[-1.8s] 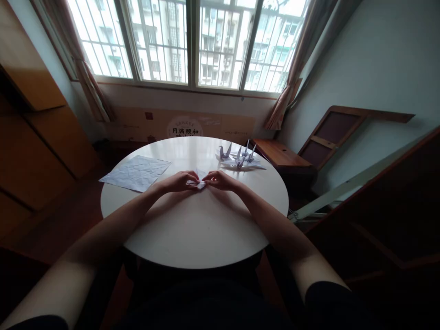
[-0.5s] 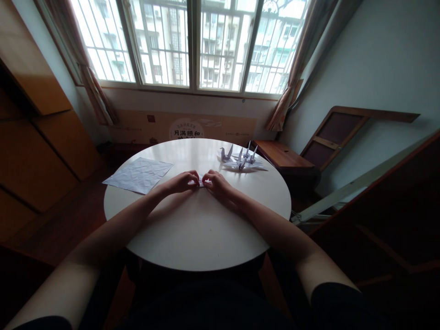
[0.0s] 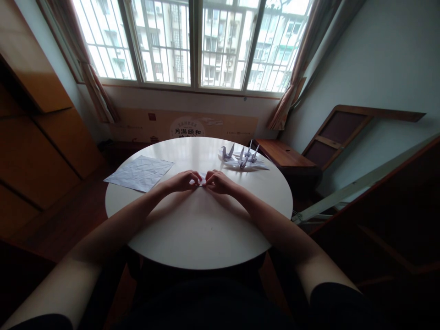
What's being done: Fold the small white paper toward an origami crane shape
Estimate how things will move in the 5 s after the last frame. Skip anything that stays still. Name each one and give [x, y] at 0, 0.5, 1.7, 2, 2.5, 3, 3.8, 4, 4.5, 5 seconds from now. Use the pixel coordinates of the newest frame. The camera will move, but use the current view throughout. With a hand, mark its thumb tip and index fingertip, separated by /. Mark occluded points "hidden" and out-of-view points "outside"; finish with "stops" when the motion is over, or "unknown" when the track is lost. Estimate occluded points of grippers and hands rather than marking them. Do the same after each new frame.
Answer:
left hand: [198, 187]/[199, 187] [198, 184]/[204, 177] [201, 188]/[199, 189] [204, 187]/[201, 190] [202, 182]/[207, 178] [201, 187]/[204, 181] [197, 192]/[199, 183] [196, 193]/[200, 180] [198, 194]/[202, 182] [197, 197]/[202, 182]
right hand: [206, 186]/[207, 191] [214, 177]/[207, 177] [211, 182]/[208, 182] [211, 181]/[209, 182] [212, 180]/[210, 182] [206, 184]/[204, 183] [210, 184]/[209, 184] [212, 181]/[211, 182] [210, 185]/[213, 183] [209, 183]/[212, 183]

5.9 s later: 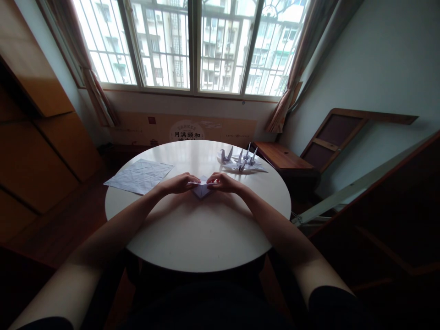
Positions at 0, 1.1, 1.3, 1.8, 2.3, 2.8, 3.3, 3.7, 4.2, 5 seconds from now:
small white folded paper: [201, 189] [200, 193] [201, 188] [207, 181] [203, 181] [203, 179] [199, 176] [199, 177] [200, 176] [197, 181]
left hand: [198, 185]/[201, 186] [201, 183]/[204, 177] [198, 173]/[203, 167] [202, 186]/[206, 186] [189, 177]/[199, 179] [200, 190]/[202, 189] [200, 185]/[203, 186] [197, 185]/[202, 183] [197, 185]/[202, 186] [194, 184]/[200, 175]
right hand: [208, 188]/[207, 186] [207, 185]/[207, 186] [210, 183]/[206, 181] [214, 178]/[212, 164] [216, 177]/[212, 169] [208, 186]/[206, 185] [206, 189]/[207, 188] [207, 190]/[208, 187] [211, 182]/[208, 169] [209, 183]/[208, 185]

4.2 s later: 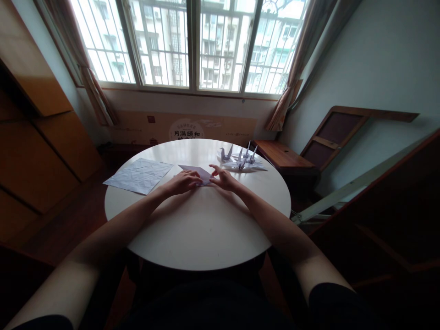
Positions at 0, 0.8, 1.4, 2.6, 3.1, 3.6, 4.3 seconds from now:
small white folded paper: [199, 175] [197, 180] [197, 179] [197, 180] [200, 187] [200, 184] [200, 189]
left hand: [197, 184]/[202, 185] [194, 183]/[200, 174] [193, 180]/[197, 178] [196, 184]/[202, 179] [197, 185]/[200, 188] [196, 183]/[200, 183] [200, 187]/[205, 183]
right hand: [210, 181]/[208, 168] [209, 182]/[208, 183] [210, 185]/[206, 185] [208, 187]/[205, 185] [207, 184]/[204, 183] [207, 184]/[204, 185] [206, 189]/[202, 183]

